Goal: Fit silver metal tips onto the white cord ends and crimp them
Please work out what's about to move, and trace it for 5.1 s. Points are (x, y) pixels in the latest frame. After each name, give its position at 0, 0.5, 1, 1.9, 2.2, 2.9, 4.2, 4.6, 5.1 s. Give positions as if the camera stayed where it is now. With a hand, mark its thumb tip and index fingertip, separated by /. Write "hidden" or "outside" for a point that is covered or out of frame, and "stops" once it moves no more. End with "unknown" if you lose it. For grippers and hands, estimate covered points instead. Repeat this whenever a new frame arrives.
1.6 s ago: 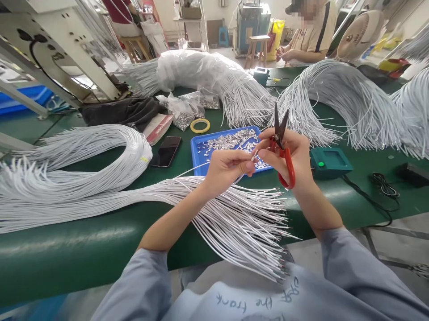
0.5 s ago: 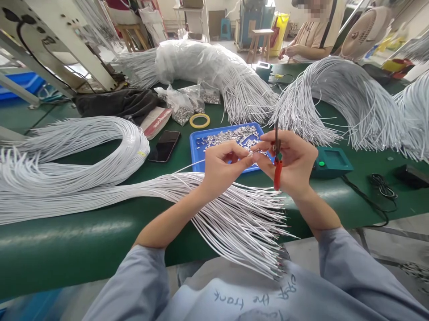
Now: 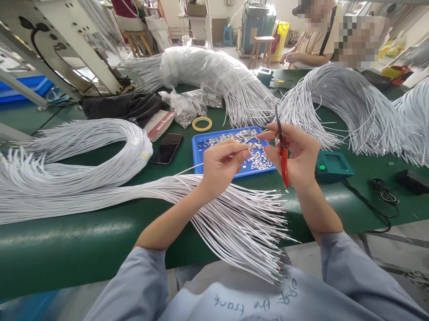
red-handled scissors: (282, 148) (261, 152) (260, 153) (277, 146) (291, 152) (285, 155) (278, 157) (268, 144) (264, 144)
white cord: (240, 156) (236, 155) (237, 156) (225, 146) (246, 162) (248, 165) (244, 178) (266, 207) hidden
left hand: (256, 155)/(255, 155) (249, 150)/(252, 153) (250, 153)/(254, 153) (239, 145)/(242, 148) (258, 162)/(256, 166) (263, 164)/(259, 168) (261, 170)/(254, 183) (280, 214)/(271, 223) (244, 178)/(241, 181)
right hand: (263, 148)/(263, 131) (257, 159)/(246, 145) (256, 160)/(243, 146) (263, 152)/(257, 141) (262, 155)/(267, 141) (262, 161)/(264, 150) (253, 166)/(261, 156) (254, 146)/(250, 139) (264, 145)/(256, 143)

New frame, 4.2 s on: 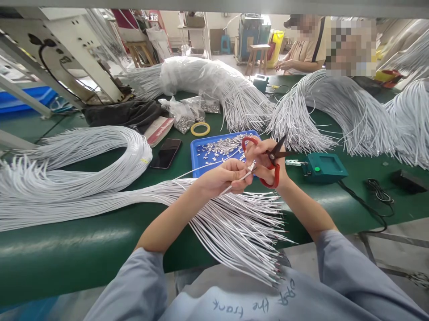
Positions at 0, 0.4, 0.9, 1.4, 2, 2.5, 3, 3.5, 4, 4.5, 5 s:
red-handled scissors: (269, 160) (262, 147) (260, 147) (263, 139) (272, 133) (291, 120) (279, 139) (271, 147) (272, 151) (254, 156) (253, 157)
white cord: (238, 181) (261, 208) hidden hidden hidden hidden hidden hidden hidden hidden hidden
white cord: (218, 162) (218, 162) (218, 162) (225, 158) (227, 154) hidden (241, 171) (242, 171) (242, 171) (231, 157) (233, 157)
left hand: (253, 173)/(248, 185) (273, 214)/(266, 224) (241, 180)/(239, 184) (219, 166)/(215, 162) (219, 160)/(221, 162) (283, 223)/(279, 229) (256, 162)/(251, 162) (256, 162)/(253, 168) (255, 162)/(252, 172) (242, 154)/(246, 160) (245, 156)/(249, 160)
right hand: (246, 169)/(255, 160) (249, 150)/(245, 143) (260, 149)/(252, 146) (260, 138)/(255, 132) (264, 131)/(263, 129) (275, 121)/(276, 115) (256, 147)/(260, 136) (247, 159)/(253, 143) (248, 158)/(253, 145) (245, 165)/(239, 150) (245, 165)/(237, 150)

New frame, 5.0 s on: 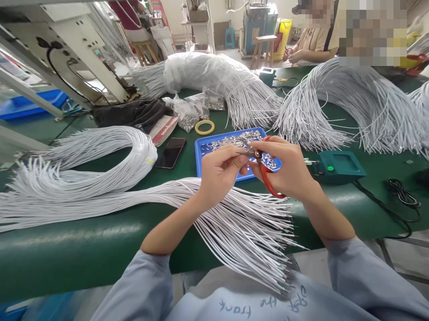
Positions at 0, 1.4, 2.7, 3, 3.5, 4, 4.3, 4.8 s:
red-handled scissors: (260, 157) (261, 159) (275, 158) (272, 154) (276, 152) (279, 152) (281, 152) (277, 153)
white cord: (238, 163) (238, 163) (246, 163) (245, 162) (246, 161) (248, 161) (250, 163) (239, 159)
left hand: (251, 156)/(255, 160) (245, 158)/(250, 163) (256, 160)/(253, 164) (252, 157)/(251, 161) (253, 158)/(252, 159) (254, 160)/(255, 163) (254, 162)/(254, 164) (245, 155)/(247, 163)
right hand: (251, 166)/(242, 150) (253, 165)/(244, 152) (258, 158)/(257, 149) (257, 156)/(258, 144) (253, 157)/(257, 143) (255, 158)/(258, 143) (254, 165)/(258, 146) (258, 156)/(256, 140)

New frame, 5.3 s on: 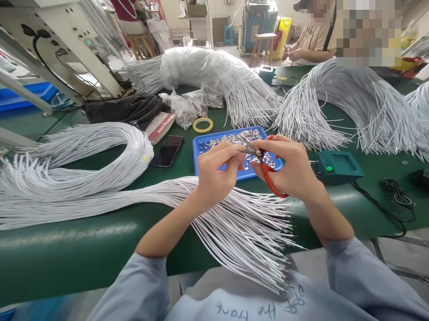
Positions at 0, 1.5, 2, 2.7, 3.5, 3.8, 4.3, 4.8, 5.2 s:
red-handled scissors: (262, 157) (284, 159) (281, 160) (284, 157) (291, 145) (290, 146) (291, 153) (264, 141) (267, 139)
white cord: (238, 160) (248, 163) (248, 164) (250, 167) (249, 161) (252, 162) (252, 163) (284, 242) (288, 248)
left hand: (245, 153)/(251, 161) (258, 163)/(254, 167) (260, 162)/(256, 168) (258, 165)/(254, 171) (255, 160)/(254, 168) (255, 163)/(257, 174) (257, 162)/(253, 168) (291, 243)/(284, 244) (295, 248)/(287, 246)
right hand: (254, 164)/(245, 147) (257, 161)/(264, 148) (258, 161)/(261, 151) (256, 167)/(264, 151) (263, 153)/(269, 138) (260, 159)/(268, 145) (257, 168)/(267, 150) (256, 144)/(254, 138) (261, 138)/(261, 133)

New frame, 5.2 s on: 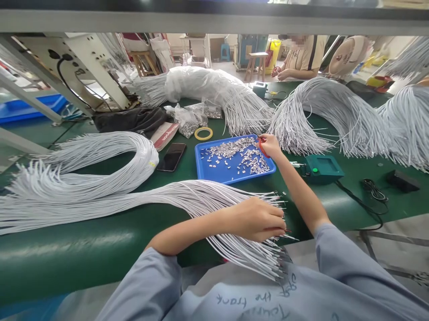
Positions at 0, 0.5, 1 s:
red-handled scissors: (261, 145) (291, 173) (288, 173)
left hand: (285, 234)/(280, 234) (259, 172)/(258, 171) (235, 171)/(238, 171)
right hand: (256, 145)/(256, 141) (286, 164)/(287, 160) (283, 169)/(284, 165)

